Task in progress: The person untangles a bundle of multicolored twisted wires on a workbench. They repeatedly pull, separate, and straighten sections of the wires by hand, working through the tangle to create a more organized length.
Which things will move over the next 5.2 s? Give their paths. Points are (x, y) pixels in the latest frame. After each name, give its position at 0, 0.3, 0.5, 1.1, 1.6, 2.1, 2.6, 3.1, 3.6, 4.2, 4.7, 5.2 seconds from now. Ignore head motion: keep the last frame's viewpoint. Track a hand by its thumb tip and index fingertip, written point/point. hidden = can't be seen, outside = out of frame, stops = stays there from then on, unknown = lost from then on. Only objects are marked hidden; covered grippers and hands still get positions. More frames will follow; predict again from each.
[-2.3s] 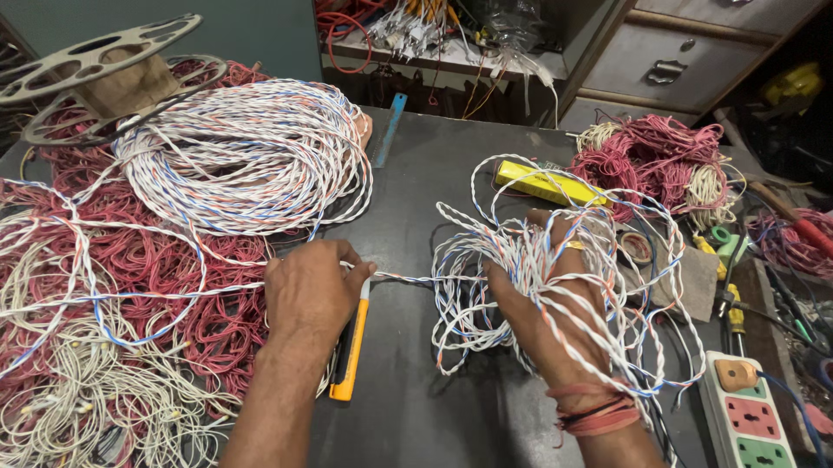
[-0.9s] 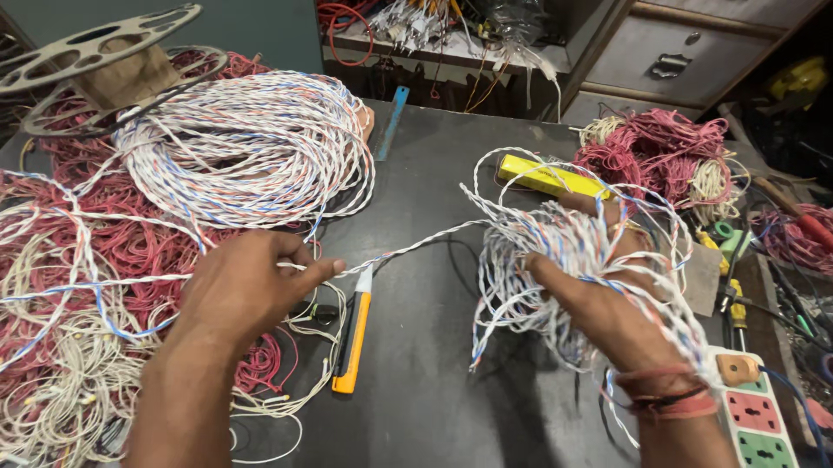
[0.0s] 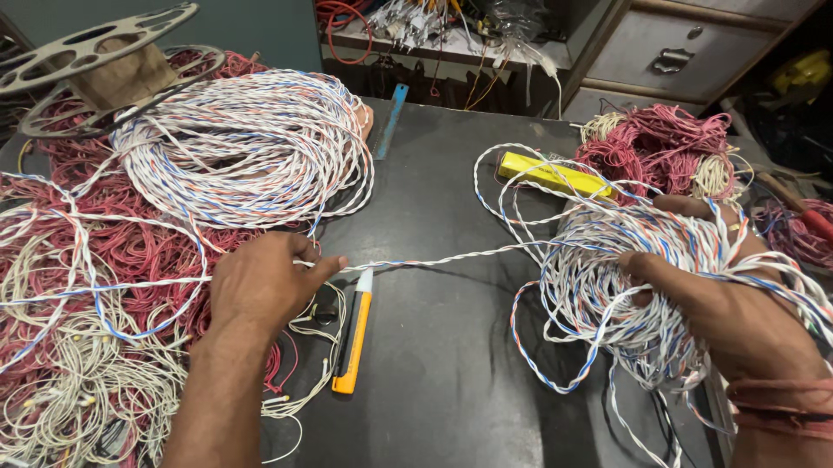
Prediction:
small coil of white, blue and orange twisted wire: (631, 276) (587, 258) (517, 263) (574, 267) (508, 265) (490, 273) (585, 249) (492, 276) (606, 259) (493, 281) (610, 262) (468, 271)
loose length of white, blue and orange twisted wire: (423, 263) (437, 250) (435, 259) (390, 260) (409, 266) (441, 274) (390, 249) (433, 267) (368, 245) (432, 269) (367, 235) (415, 262)
left hand: (344, 266)/(311, 258) (400, 249)/(369, 255) (475, 254)/(445, 265) (266, 240)/(225, 289) (446, 245)/(421, 260) (444, 246)/(426, 272) (309, 226)/(283, 233) (452, 237)/(441, 269) (238, 221)/(199, 257) (456, 239)/(440, 269) (226, 226)/(183, 271) (438, 234)/(421, 267)
right hand: (631, 262)/(658, 217) (572, 247)/(605, 187) (492, 260)/(527, 188) (553, 266)/(586, 204) (503, 262)/(529, 203) (467, 293)/(495, 214) (568, 239)/(616, 183) (453, 298)/(489, 213) (604, 245)/(610, 227) (454, 305)/(476, 215) (606, 239)/(642, 188) (438, 299)/(476, 200)

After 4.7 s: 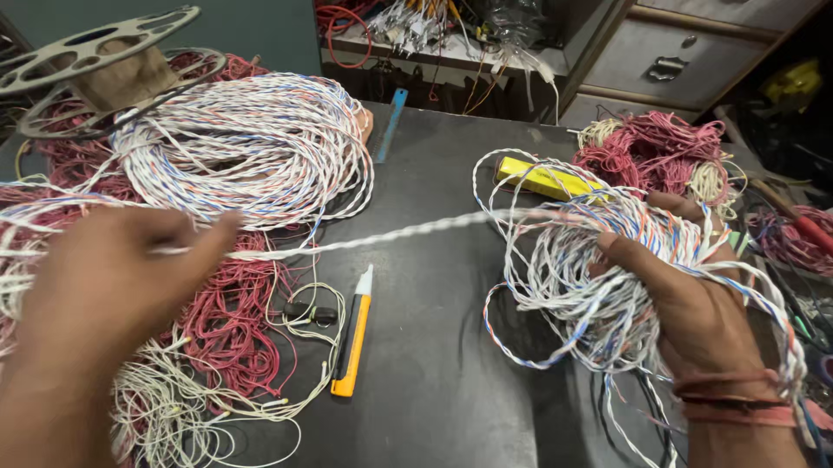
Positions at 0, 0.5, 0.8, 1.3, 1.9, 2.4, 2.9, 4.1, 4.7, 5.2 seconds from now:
small coil of white, blue and orange twisted wire: (612, 266) (471, 275) (499, 275) (514, 261) (525, 253) (544, 263) (548, 268) (526, 256) (596, 263) (532, 252)
loose length of white, blue and orange twisted wire: (371, 239) (419, 266) (389, 273) (242, 255) (237, 225) (368, 270) (398, 251) (405, 259) (367, 241) (425, 274)
left hand: (230, 230)/(186, 274) (441, 239)/(424, 271) (313, 260)/(257, 308) (173, 248)/(125, 290) (186, 266)/(141, 274) (258, 272)/(217, 231) (330, 264)/(310, 280) (424, 256)/(401, 257) (236, 226)/(219, 256) (443, 231)/(405, 261)
right hand: (608, 244)/(643, 194) (442, 303)/(479, 205) (485, 288)/(521, 219) (496, 275)/(537, 204) (504, 259)/(553, 197) (523, 267)/(564, 205) (524, 273)/(560, 211) (507, 261)/(543, 199) (593, 245)/(626, 201) (506, 263)/(560, 187)

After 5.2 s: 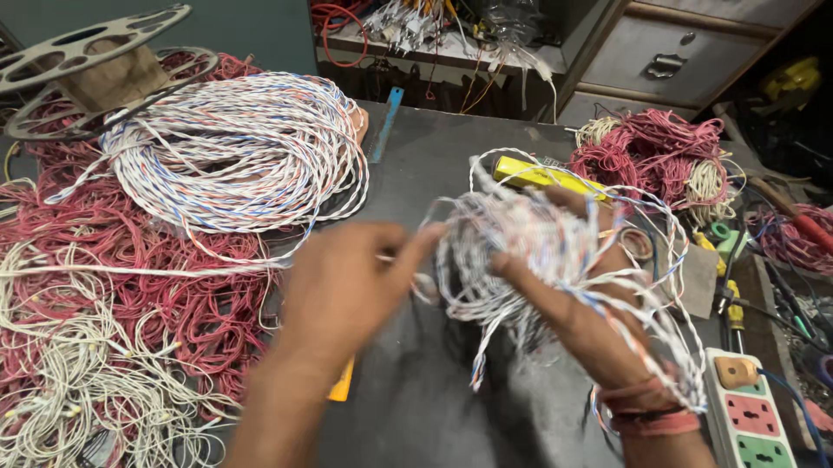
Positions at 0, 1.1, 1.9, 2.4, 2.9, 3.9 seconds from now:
small coil of white, blue and orange twisted wire: (521, 254) (712, 92) (595, 95) (513, 56) (483, 142) (486, 147)
loose length of white, blue and orange twisted wire: (416, 276) (388, 173) (388, 203) (356, 192) (357, 218) (391, 251)
left hand: (434, 233)/(397, 263) (189, 206)/(171, 253) (290, 217)/(259, 257) (251, 221)/(226, 255) (285, 214)/(263, 249) (364, 235)/(332, 255)
right hand: (498, 265)/(550, 188) (788, 96)/(772, 86) (658, 58)/(635, 56) (565, 34)/(548, 47) (531, 111)/(513, 136) (407, 297)/(416, 251)

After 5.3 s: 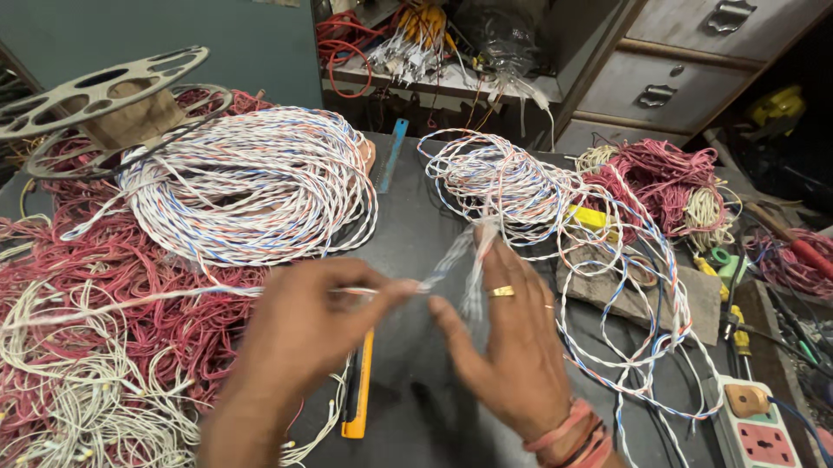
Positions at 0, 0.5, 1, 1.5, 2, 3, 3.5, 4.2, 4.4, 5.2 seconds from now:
loose length of white, blue and orange twisted wire: (436, 276) (442, 293) (430, 270) (433, 317) (431, 275) (432, 288) (387, 286) (391, 303) (391, 303) (430, 252)
left hand: (410, 288)/(382, 288) (435, 295)/(405, 307) (322, 275)/(293, 292) (416, 300)/(401, 319) (383, 281)/(351, 298) (423, 285)/(396, 308) (287, 286)/(250, 302) (302, 295)/(259, 300) (302, 297)/(261, 307) (388, 279)/(353, 288)
right hand: (445, 304)/(489, 240) (451, 318)/(434, 307) (585, 246)/(582, 281) (458, 302)/(463, 344) (548, 253)/(518, 283) (434, 302)/(419, 318) (474, 289)/(510, 303) (471, 302)/(503, 320) (473, 302)/(504, 321) (512, 271)/(494, 279)

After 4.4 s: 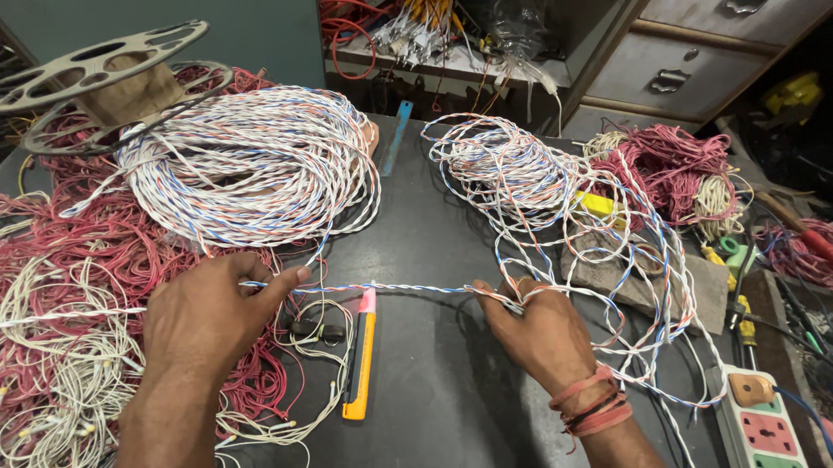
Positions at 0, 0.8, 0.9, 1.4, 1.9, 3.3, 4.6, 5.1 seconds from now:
loose length of white, blue and orange twisted wire: (397, 287) (438, 236) (447, 252) (426, 256) (440, 282) (417, 290) stops
left hand: (306, 279)/(265, 289) (395, 262)/(358, 272) (426, 266)/(392, 280) (290, 252)/(258, 301) (420, 275)/(388, 293) (370, 277)/(343, 280) stops
right hand: (480, 288)/(511, 308) (522, 257)/(502, 265) (510, 254)/(478, 263) (567, 236)/(568, 267) (474, 260)/(441, 262) (466, 286)/(483, 296) (486, 274)/(513, 278) (487, 277)/(509, 275)

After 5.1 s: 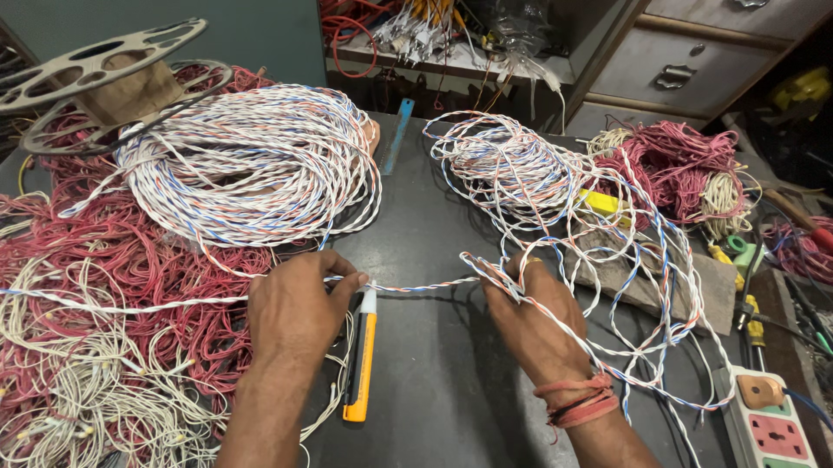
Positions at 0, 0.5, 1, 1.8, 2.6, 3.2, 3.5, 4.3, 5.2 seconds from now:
loose length of white, blue and orange twisted wire: (419, 287) (416, 286) (399, 287) (447, 290) (383, 287) (384, 291) (384, 290) (426, 288) (399, 286)
left hand: (364, 278)/(346, 276) (355, 278)/(337, 273) (334, 272)/(314, 269) (415, 281)/(397, 276) (298, 293)/(269, 301) (319, 284)/(292, 286) (319, 282)/(292, 286) (367, 287)/(344, 288) (337, 293)/(319, 296)
right hand: (488, 276)/(511, 275) (482, 274)/(503, 277) (459, 282)/(484, 286) (502, 254)/(510, 257) (458, 281)/(485, 294) (451, 291)/(482, 302) (448, 290)/(477, 300) (490, 278)/(518, 282) (455, 290)/(480, 287)

